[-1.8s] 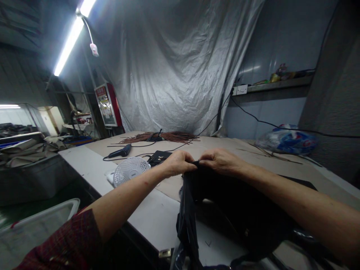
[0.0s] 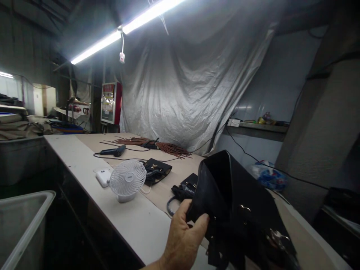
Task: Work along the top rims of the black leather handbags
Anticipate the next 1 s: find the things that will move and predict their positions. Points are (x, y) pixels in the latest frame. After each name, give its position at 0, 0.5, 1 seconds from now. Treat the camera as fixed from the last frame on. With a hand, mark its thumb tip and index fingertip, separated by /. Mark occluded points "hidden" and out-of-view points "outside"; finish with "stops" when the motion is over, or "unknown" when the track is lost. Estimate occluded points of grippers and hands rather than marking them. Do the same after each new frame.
black leather handbag: (239, 210) (225, 208) (203, 217)
left hand: (208, 213)/(206, 212) (203, 202)/(202, 201) (171, 204)/(174, 204)

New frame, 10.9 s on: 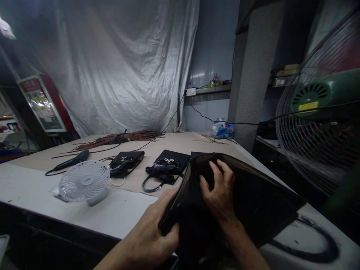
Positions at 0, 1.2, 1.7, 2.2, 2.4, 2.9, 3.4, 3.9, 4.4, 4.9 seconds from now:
black leather handbag: (233, 210) (225, 211) (210, 202) (190, 203) (191, 209) (189, 208) (187, 208) (195, 203) (197, 203) (195, 199)
left hand: (175, 223)/(187, 185) (172, 220)/(186, 192) (159, 206)/(170, 189) (161, 188)/(165, 180) (163, 188)/(166, 179) (163, 187)/(165, 181) (162, 179)/(166, 180) (159, 178)/(163, 180) (162, 180)/(166, 183) (177, 170)/(177, 170)
right hand: (202, 177)/(207, 164) (214, 184)/(213, 176) unknown

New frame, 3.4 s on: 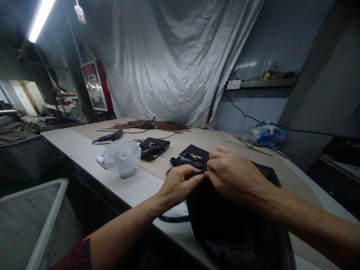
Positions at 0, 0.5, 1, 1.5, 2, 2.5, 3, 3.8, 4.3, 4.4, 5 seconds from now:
black leather handbag: (236, 221) (246, 218) (250, 219) (245, 212) (242, 212) (248, 212) (246, 209) (255, 218) (232, 202) (235, 201) (237, 202)
left hand: (205, 177)/(206, 178) (199, 173)/(202, 177) (203, 176)/(206, 181) (223, 171)/(220, 170) (223, 166)/(225, 167) (225, 169)/(234, 165) (236, 162)/(230, 159) (235, 163)/(233, 165) (191, 151)/(191, 150) (196, 153)/(201, 144) (225, 161)/(223, 162)
right hand: (207, 171)/(214, 179) (230, 167)/(238, 174) (231, 162)/(236, 169) (231, 161)/(236, 168) (248, 162)/(248, 165) (247, 157)/(249, 162) (248, 159)/(247, 159) (249, 165)/(248, 160) (298, 201)/(288, 182) (288, 211)/(288, 184) (288, 192)/(285, 184)

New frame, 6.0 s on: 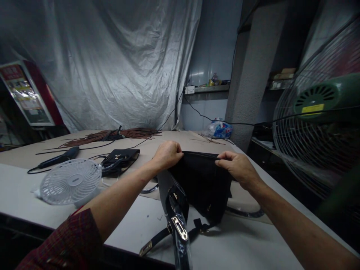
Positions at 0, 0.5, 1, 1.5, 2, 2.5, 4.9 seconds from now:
black leather handbag: (194, 191) (194, 191) (192, 193) (191, 194) (192, 195) (192, 194) (223, 189)
left hand: (181, 154)/(181, 156) (179, 154)/(180, 155) (181, 154)/(181, 155) (168, 164)/(168, 154) (171, 159)/(172, 155) (171, 157)/(172, 157) (179, 181)/(179, 190)
right hand: (216, 162)/(217, 163) (207, 156)/(207, 158) (195, 156)/(193, 157) (194, 158)/(197, 163) (193, 158)/(192, 161) (185, 155)/(185, 158) (237, 198)/(219, 205)

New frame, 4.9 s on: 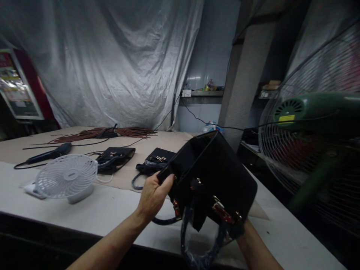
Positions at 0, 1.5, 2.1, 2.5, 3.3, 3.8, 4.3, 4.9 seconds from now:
black leather handbag: (211, 184) (194, 195) (195, 196) (196, 194) (193, 191) (192, 191) (189, 189) (189, 189)
left hand: (173, 175)/(173, 184) (166, 179)/(168, 174) (168, 175)/(170, 171) (167, 172)/(169, 176) (167, 170)/(165, 177) (182, 168)/(180, 165) (182, 162)/(179, 166) (183, 163)/(186, 162)
right hand: (222, 192)/(207, 199) (178, 170)/(180, 171) (180, 165)/(186, 170) (180, 163)/(185, 169) (194, 160)/(196, 164) (194, 159)/(196, 162) (205, 148)/(208, 150) (202, 156)/(204, 161)

